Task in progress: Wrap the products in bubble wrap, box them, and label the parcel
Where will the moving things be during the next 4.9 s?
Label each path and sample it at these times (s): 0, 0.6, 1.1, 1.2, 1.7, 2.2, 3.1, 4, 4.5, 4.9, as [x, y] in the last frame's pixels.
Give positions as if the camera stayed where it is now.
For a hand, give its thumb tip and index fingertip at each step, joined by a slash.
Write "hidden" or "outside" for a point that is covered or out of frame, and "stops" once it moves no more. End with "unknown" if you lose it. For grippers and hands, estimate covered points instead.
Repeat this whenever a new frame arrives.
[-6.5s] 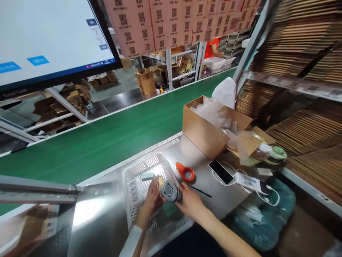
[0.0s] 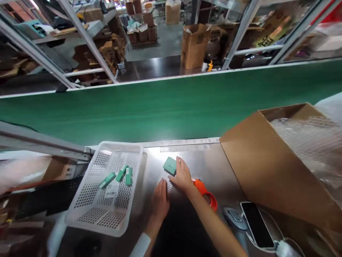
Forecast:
stack of green product boxes: [170, 166] [173, 167] [173, 165] [171, 168] [172, 172] [171, 171] [167, 179] [161, 189] [164, 185] [174, 163]
narrow bubble wrap strip: [168, 184] [167, 184] [167, 183] [167, 183] [165, 187] [164, 182] [166, 186] [160, 194] [162, 190] [163, 185]
left hand: [166, 191]/[165, 181] [165, 197]/[172, 184] [165, 198]/[173, 186] [166, 197]/[173, 186] [169, 193]/[170, 182] [169, 186]/[173, 176] [159, 196]/[165, 185] [156, 201]/[159, 200] [160, 198]/[164, 193] [152, 223]/[160, 209]
right hand: [171, 176]/[176, 157] [174, 173]/[173, 158] [174, 170]/[175, 156] [172, 174]/[172, 159] [176, 157]/[178, 152] [178, 163]/[176, 163] [167, 184]/[166, 178] [165, 197]/[159, 186] [168, 192]/[162, 185] [177, 168]/[173, 161]

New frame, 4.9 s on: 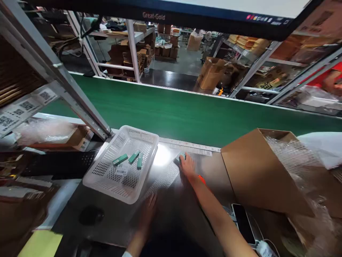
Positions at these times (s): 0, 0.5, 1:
stack of green product boxes: [180, 159] [174, 169] [171, 173]
narrow bubble wrap strip: [166, 177] [164, 184] [163, 185]
left hand: [151, 207]/[160, 197] [152, 214]/[158, 199] [153, 215]/[158, 203]
right hand: [182, 164]/[179, 158] [172, 179]/[169, 176] [172, 171]/[172, 166]

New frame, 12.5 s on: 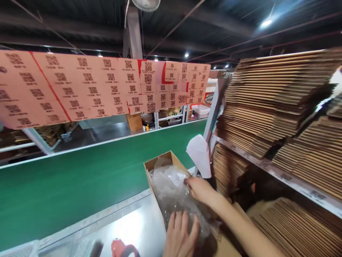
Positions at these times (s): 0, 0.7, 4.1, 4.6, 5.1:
bunch of bubble wrap scraps: [175, 194] [176, 194] hidden [159, 176] [159, 176]
left hand: [190, 230]/[193, 215] [190, 255]/[188, 214] unknown

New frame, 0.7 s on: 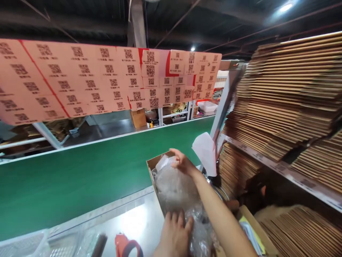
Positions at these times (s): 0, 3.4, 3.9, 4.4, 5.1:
bunch of bubble wrap scraps: [179, 194] hidden [161, 175] [161, 175] hidden

